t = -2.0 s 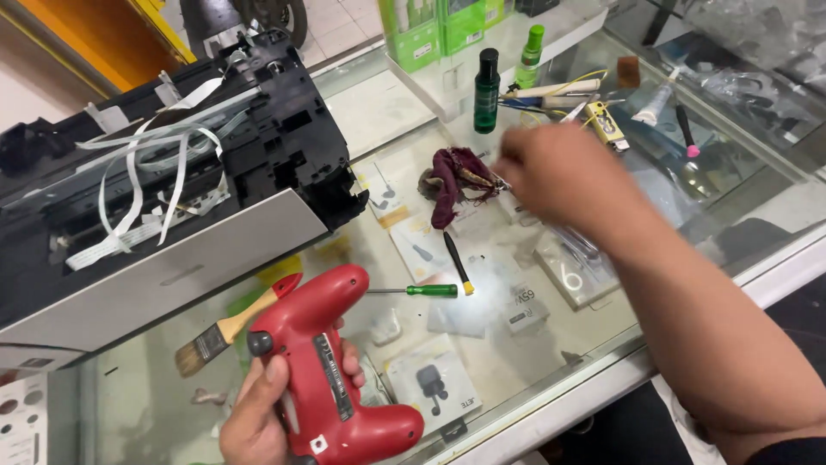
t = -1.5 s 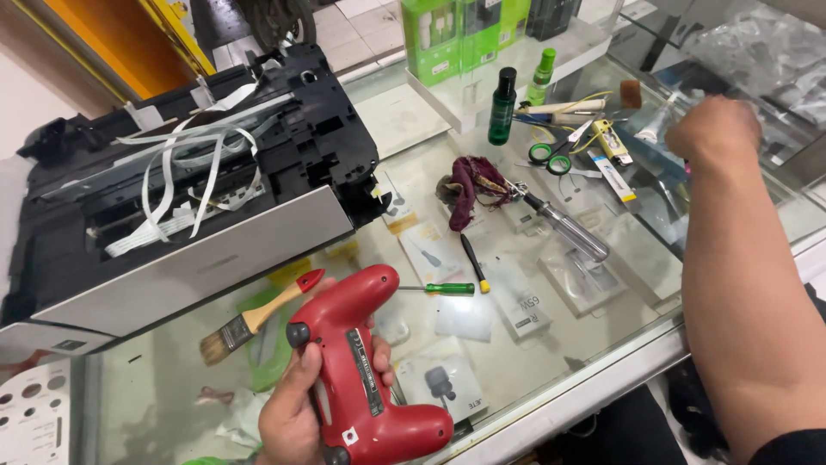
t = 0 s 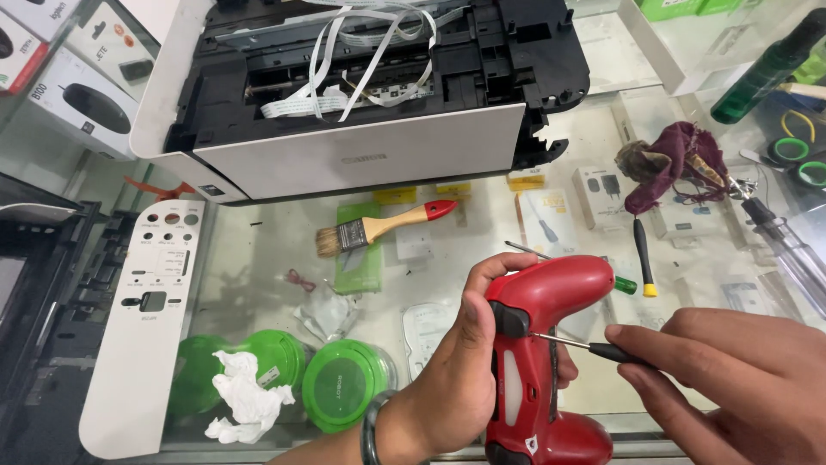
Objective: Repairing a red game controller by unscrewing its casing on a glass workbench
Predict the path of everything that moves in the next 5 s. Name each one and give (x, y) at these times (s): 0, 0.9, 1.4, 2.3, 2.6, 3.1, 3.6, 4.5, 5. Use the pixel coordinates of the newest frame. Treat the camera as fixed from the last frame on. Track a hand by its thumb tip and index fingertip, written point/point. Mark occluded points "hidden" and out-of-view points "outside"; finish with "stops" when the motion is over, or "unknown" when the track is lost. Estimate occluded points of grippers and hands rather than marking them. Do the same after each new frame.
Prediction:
red game controller: (532, 364) (539, 375) (539, 374) (540, 380) (540, 382) (524, 382) (520, 380) (507, 374) (508, 369)
black precision screwdriver with pink cap: (604, 350) (611, 349) (606, 353) (609, 356) (603, 357) (578, 342) (573, 332) (559, 324) (566, 321)
left hand: (463, 297)/(542, 272) (502, 299)/(542, 295) (502, 297)/(541, 302) (502, 300)/(542, 303) (509, 300)/(543, 311) (496, 294)/(535, 321) (492, 289)/(527, 313) (485, 278)/(548, 316) (474, 270)/(538, 292)
right hand: (626, 366)/(607, 330) (621, 357)/(635, 354) (612, 366)/(632, 366) (615, 381)/(626, 359) (610, 375)/(653, 385) (578, 366)/(628, 364) (575, 349)/(624, 344) (587, 344)/(607, 339) (577, 322)/(630, 338)

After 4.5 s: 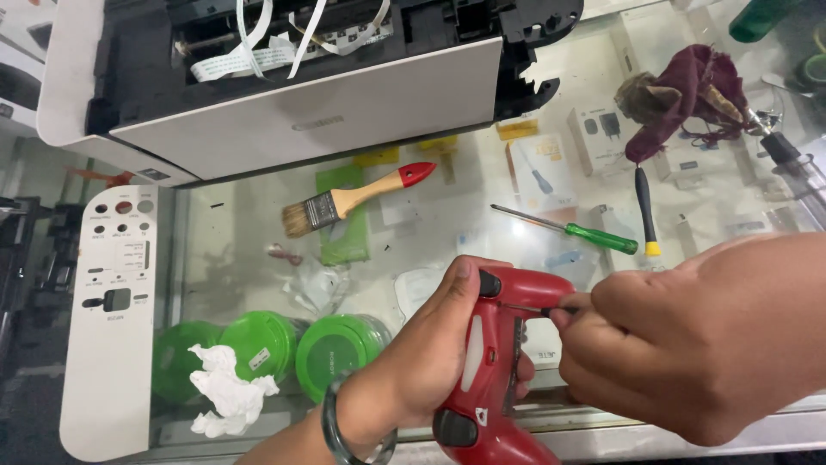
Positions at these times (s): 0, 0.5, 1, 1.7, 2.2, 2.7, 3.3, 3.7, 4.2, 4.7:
red game controller: (497, 362) (497, 363) (509, 372) (513, 371) (521, 372) (529, 366) (521, 347) (534, 333) stops
black precision screwdriver with pink cap: (552, 311) (559, 309) (566, 320) (563, 328) (600, 303) (674, 356) (648, 360) (627, 350) (613, 344) (622, 346)
left hand: (469, 258)/(541, 292) (452, 257)/(529, 270) (480, 272)/(521, 293) (480, 275)/(521, 293) (476, 276)/(541, 286) (470, 294)/(550, 259) (529, 312)/(514, 251) (538, 329)/(549, 331) (547, 343)/(548, 338) (488, 312)/(526, 311)
right hand: (584, 335)/(607, 324) (573, 310)/(633, 324) (581, 342)/(609, 336) (581, 346)/(597, 324) (625, 293)/(625, 283) (655, 354)/(652, 314) (628, 366)/(625, 338) (620, 365)/(598, 343) (610, 357)/(596, 345) (622, 355)/(596, 343)

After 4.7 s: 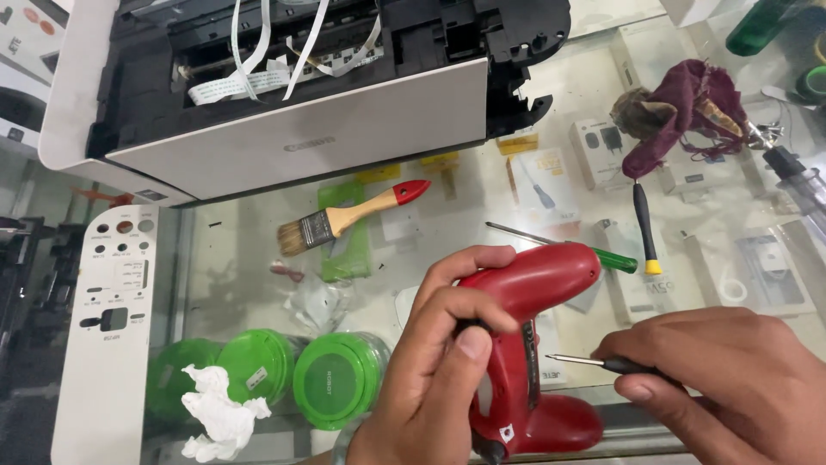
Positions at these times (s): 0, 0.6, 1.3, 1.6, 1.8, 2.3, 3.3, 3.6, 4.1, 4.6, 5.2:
red game controller: (516, 355) (543, 370) (550, 377) (548, 378) (540, 368) (539, 381) (527, 384) (527, 384) (531, 391) (532, 395) (520, 390)
black precision screwdriver with pink cap: (621, 366) (603, 367) (612, 372) (621, 379) (624, 365) (609, 356) (611, 357) (609, 357) (612, 358) (594, 359) (578, 353)
left hand: (474, 332)/(514, 331) (496, 372)/(538, 318) (520, 365)/(531, 271) (531, 361)/(518, 257) (514, 344)/(511, 261) (518, 341)/(536, 266) (509, 318)/(539, 285) (508, 317)/(535, 286) (514, 333)/(535, 294) (513, 338)/(523, 299) (491, 328)/(505, 298)
right hand: (620, 376)/(595, 363) (611, 382)/(618, 359) (631, 378)/(619, 352) (635, 393)/(616, 349) (656, 366)/(626, 347) (629, 367)/(612, 347) (631, 368)/(621, 345) (631, 369)/(621, 346) (639, 353)/(643, 386) (606, 360)/(638, 385) (581, 365)/(625, 369)

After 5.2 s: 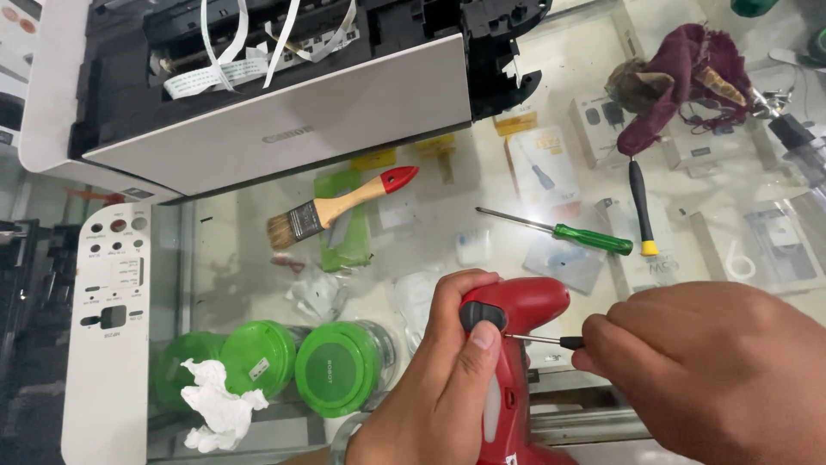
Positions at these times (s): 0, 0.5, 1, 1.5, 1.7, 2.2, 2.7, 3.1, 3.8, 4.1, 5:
red game controller: (511, 381) (506, 377) (504, 386) (505, 389) (506, 391) (481, 364) (505, 382) (501, 396) (490, 388) (491, 385) (499, 391)
black precision screwdriver with pink cap: (572, 342) (564, 335) (554, 341) (555, 342) (552, 340) (646, 317) (592, 361) (620, 394) (609, 380) (606, 377) (592, 357)
left hand: (478, 320)/(497, 287) (474, 311)/(492, 282) (477, 318)/(499, 289) (481, 316)/(503, 295) (479, 319)/(501, 295) (438, 301)/(474, 245) (471, 345)/(512, 274) (471, 354)/(497, 360) (504, 408)/(498, 396) (507, 394)/(495, 398) (462, 354)/(504, 312)
right hand: (574, 355)/(620, 357) (569, 340)/(618, 342) (562, 344)/(589, 336) (563, 374)/(622, 360) (568, 386)/(621, 359) (678, 328)/(639, 297) (601, 375)/(594, 340) (624, 407)/(604, 364) (608, 392)/(602, 356) (607, 395)/(603, 354) (609, 368)/(604, 348)

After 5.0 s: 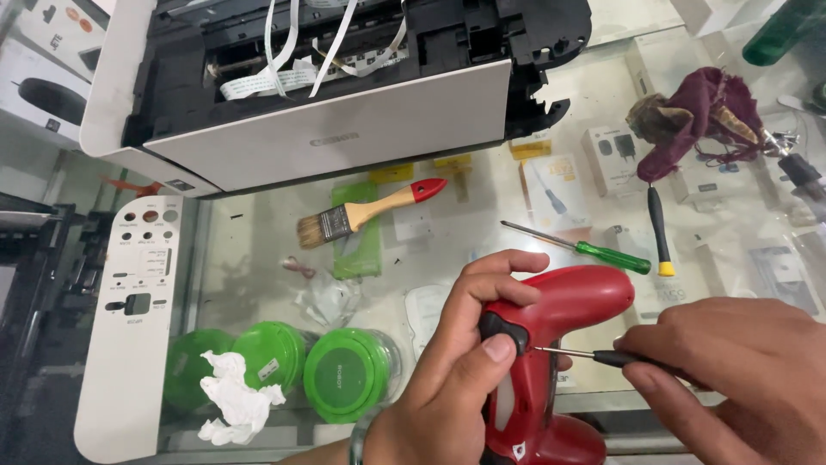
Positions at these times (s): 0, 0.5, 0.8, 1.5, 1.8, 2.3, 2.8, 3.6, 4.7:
red game controller: (534, 372) (542, 366) (546, 367) (518, 379) (519, 387) (521, 386) (519, 386) (519, 389) (511, 378)
black precision screwdriver with pink cap: (612, 358) (614, 356) (618, 355) (589, 327) (573, 332) (569, 333) (562, 334) (546, 335) hidden
left hand: (503, 335)/(537, 304) (510, 360)/(542, 304) (518, 362)/(548, 300) (487, 340)/(517, 266) (486, 321)/(516, 276) (490, 315)/(519, 282) (490, 313)/(516, 289) (488, 308)/(522, 282) (478, 298)/(515, 275)
right hand: (629, 367)/(623, 350) (629, 364)/(620, 350) (634, 367)/(629, 348) (604, 323)/(661, 372) (585, 330)/(660, 386) (634, 347)/(635, 369) (568, 334)/(643, 348) (543, 375)/(625, 370) (537, 327)/(606, 346)

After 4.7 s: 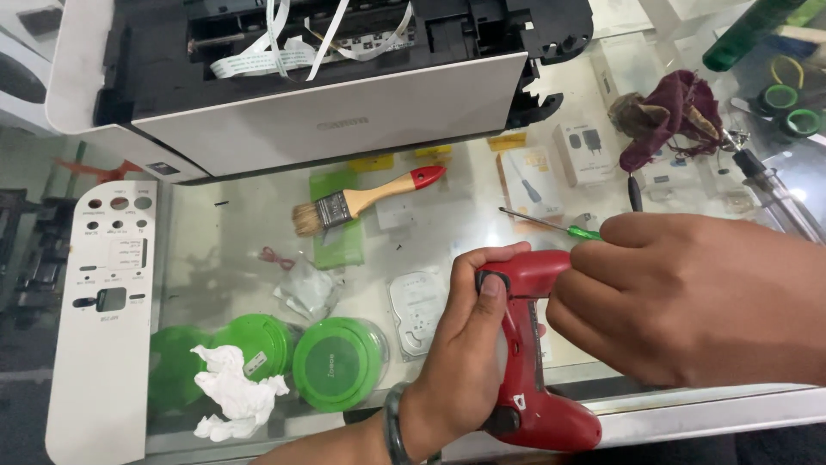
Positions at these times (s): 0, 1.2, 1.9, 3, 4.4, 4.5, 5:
red game controller: (521, 351) (511, 350) (511, 351) (521, 347) (518, 338) (525, 335) (527, 334)
black precision screwdriver with pink cap: hidden hidden (533, 312) (550, 329) (577, 300) (593, 304) (584, 294)
left hand: (490, 278)/(519, 257) (474, 265)/(502, 251) (488, 260)/(517, 248) (517, 303)/(521, 248) (514, 308)/(519, 246) (527, 313)/(538, 253) (531, 310)/(533, 249)
right hand: (552, 301)/(613, 316) (544, 299)/(528, 291) (540, 311)/(493, 267) (573, 306)/(506, 279) (578, 307)/(550, 257) (593, 313)/(572, 262) (610, 302)/(628, 307)

